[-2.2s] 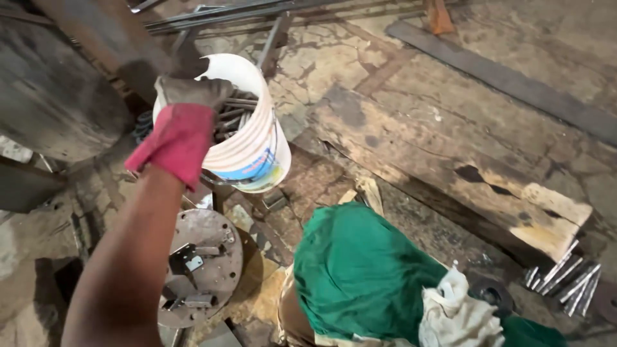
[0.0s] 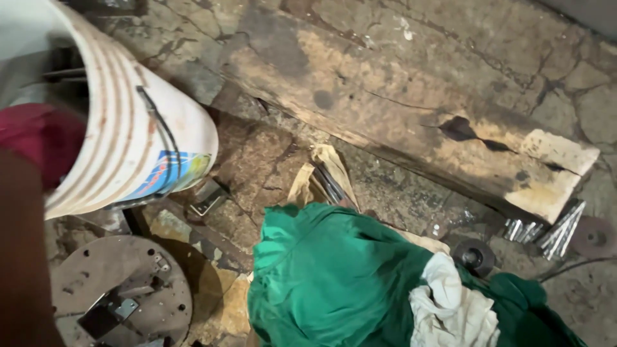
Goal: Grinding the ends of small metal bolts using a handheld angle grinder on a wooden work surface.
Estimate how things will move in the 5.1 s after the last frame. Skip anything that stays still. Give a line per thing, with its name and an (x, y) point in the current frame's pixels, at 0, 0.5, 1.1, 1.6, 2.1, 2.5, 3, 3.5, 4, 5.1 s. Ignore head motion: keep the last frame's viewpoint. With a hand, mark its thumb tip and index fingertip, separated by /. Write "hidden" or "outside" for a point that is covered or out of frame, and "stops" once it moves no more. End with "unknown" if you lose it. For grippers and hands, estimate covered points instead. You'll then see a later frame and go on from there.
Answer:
teal angle grinder with blue disc: hidden hidden outside outside outside outside outside outside outside (611, 241)
small metal bolt: hidden hidden hidden hidden hidden (330, 175) (386, 184) (447, 194) (494, 201) (507, 197)
left hand: (199, 153)/(200, 151) (280, 190)/(281, 183) (370, 204)/(363, 193) (340, 207)/(338, 193) (316, 176)/(314, 170) (295, 163)/(293, 155) (364, 168)/(360, 151) (428, 196)/(419, 183) (474, 217)/(457, 212) (470, 210)/(463, 217)

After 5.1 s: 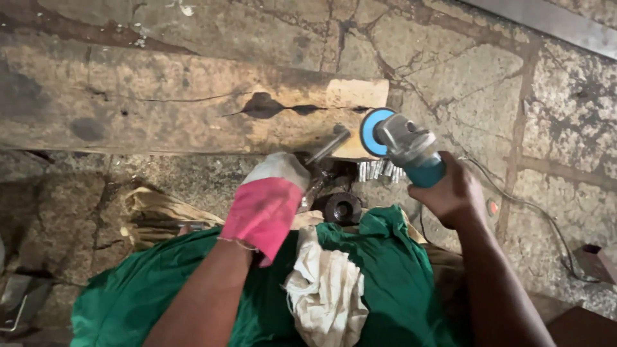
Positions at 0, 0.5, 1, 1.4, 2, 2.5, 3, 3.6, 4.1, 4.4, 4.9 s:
teal angle grinder with blue disc: (413, 152) (416, 154) (412, 156) (410, 157) (404, 156) (381, 160) (384, 159) (392, 154) (402, 146) (416, 145) (412, 149)
small metal bolt: (326, 148) (331, 155) (333, 158) (334, 160) (335, 159) (325, 163) (329, 163) (333, 160) (344, 156) stops
left hand: (299, 176)/(298, 185) (291, 175)/(289, 181) (291, 168)/(289, 173) (300, 171)/(299, 175) (303, 173)/(300, 176) (306, 171)/(304, 174) (305, 177)/(303, 170) (305, 178)/(306, 166) (315, 175)/(314, 168) (310, 176)/(307, 174) (310, 170)/(308, 171)
right hand: (411, 190)/(435, 157) (417, 192)/(438, 157) (415, 194)/(435, 156) (415, 196)/(435, 155) (406, 195)/(431, 154) (388, 199)/(407, 156) (389, 198)/(412, 156) (394, 191)/(416, 151) (402, 185)/(428, 144) (419, 185)/(441, 145) (412, 187)/(434, 146)

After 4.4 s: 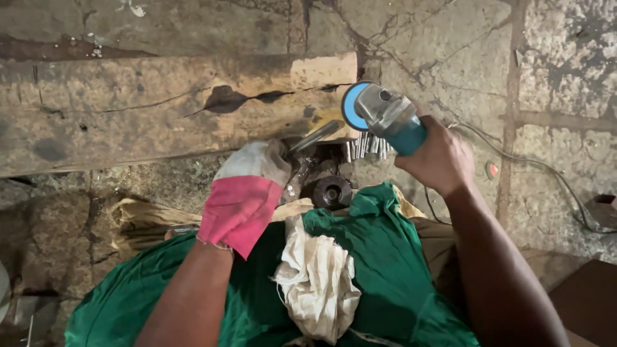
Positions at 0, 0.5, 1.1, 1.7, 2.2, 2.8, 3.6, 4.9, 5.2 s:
teal angle grinder with blue disc: (393, 120) (388, 125) (363, 137) (355, 142) (392, 117) (381, 125) (371, 131) (375, 123) (353, 137)
left hand: (282, 162)/(279, 160) (280, 156)/(278, 158) (283, 165)/(284, 168) (280, 174)/(282, 167) (291, 165)/(285, 158) (285, 163)/(280, 161) (283, 159)/(280, 156) (272, 149)/(276, 147) (278, 156)/(275, 157)
right hand: (399, 161)/(420, 118) (391, 165)/(412, 120) (376, 175)/(390, 129) (370, 179)/(380, 134) (395, 160)/(415, 112) (385, 166)/(405, 120) (378, 171)/(399, 125) (380, 166)/(401, 121) (369, 175)/(381, 130)

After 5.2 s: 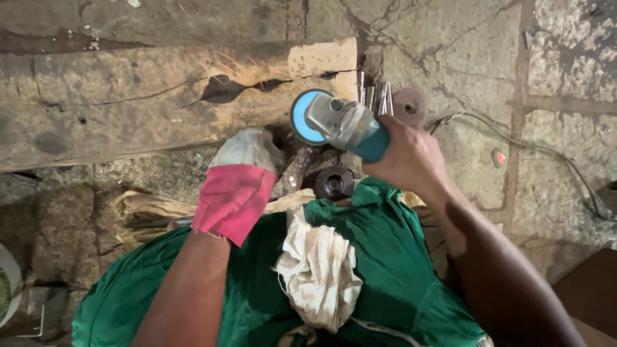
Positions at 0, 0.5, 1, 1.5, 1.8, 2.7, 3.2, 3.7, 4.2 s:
teal angle grinder with blue disc: (354, 130) (389, 115) (390, 113) (382, 117) (387, 115) (384, 111) (386, 111) (350, 125) (356, 124)
left hand: (277, 151)/(274, 152) (277, 150)/(277, 145) (277, 143)/(282, 143) (282, 150)/(278, 143) (279, 151)/(278, 145) (275, 148)/(271, 150) (268, 140)/(268, 147) (273, 149)/(272, 146) (275, 154)/(271, 145)
right hand: (370, 168)/(382, 122) (397, 155)/(415, 112) (398, 156)/(419, 108) (390, 155)/(408, 108) (392, 156)/(412, 105) (391, 153)/(408, 100) (394, 154)/(413, 107) (366, 166)/(379, 118) (367, 164)/(382, 122)

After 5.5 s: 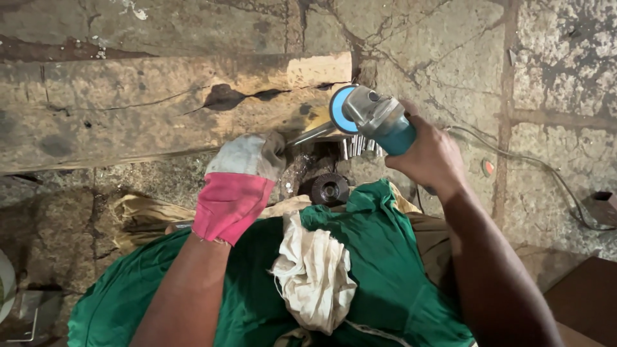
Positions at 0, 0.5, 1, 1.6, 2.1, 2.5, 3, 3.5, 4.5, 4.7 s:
teal angle grinder with blue disc: (383, 121) (354, 131) (355, 134) (383, 114) (381, 119) (355, 135) (380, 123) (354, 136) (383, 119) (376, 120)
small metal bolt: (309, 134) (298, 142) (298, 143) (312, 135) (307, 134) (308, 136) (309, 137) (295, 147) (306, 136) (304, 137)
left hand: (273, 165)/(278, 152) (244, 151)/(242, 136) (263, 172)/(262, 153) (285, 160)/(279, 151) (279, 158)/(278, 150) (276, 160)/(277, 154) (284, 163)/(279, 154) (277, 163)/(274, 156) (272, 150)/(278, 145) (274, 150)/(276, 147)
right hand: (389, 162)/(411, 118) (369, 171)/(381, 126) (374, 174)/(381, 129) (391, 156)/(410, 106) (387, 161)/(406, 117) (369, 174)/(380, 131) (386, 164)/(405, 119) (369, 175)/(379, 131) (391, 160)/(410, 108) (385, 161)/(401, 103)

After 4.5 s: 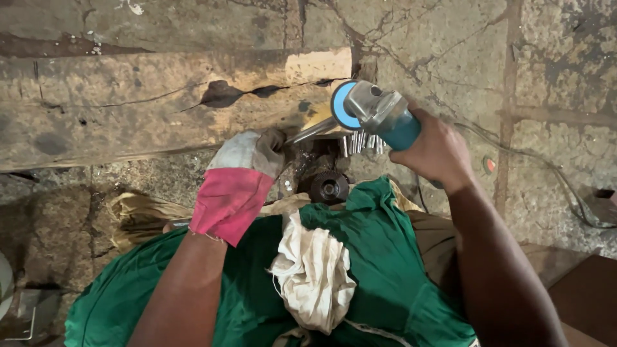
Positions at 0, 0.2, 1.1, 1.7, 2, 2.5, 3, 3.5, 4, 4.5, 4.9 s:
teal angle grinder with blue disc: (386, 117) (379, 118) (373, 123) (378, 119) (395, 117) (386, 122) (370, 124) (395, 118) (382, 123) (358, 132) (356, 133)
small metal bolt: (308, 133) (306, 134) (308, 136) (312, 133) (318, 132) (313, 135) (307, 138) (312, 134) (311, 135) (298, 143) hidden
left hand: (274, 147)/(279, 142) (275, 147)/(277, 144) (287, 155)/(281, 147) (282, 153)/(280, 143) (288, 153)/(283, 147) (281, 154)/(281, 146) (278, 158)/(276, 148) (279, 154)/(279, 148) (283, 165)/(285, 151) (277, 165)/(277, 143) (276, 164)/(276, 146)
right hand: (394, 158)/(413, 106) (388, 159)/(405, 101) (381, 164)/(400, 117) (384, 160)/(405, 113) (400, 156)/(423, 111) (391, 163)/(413, 118) (377, 166)/(398, 120) (398, 158)/(421, 116) (388, 163)/(408, 118) (370, 174)/(389, 123) (368, 174)/(383, 127)

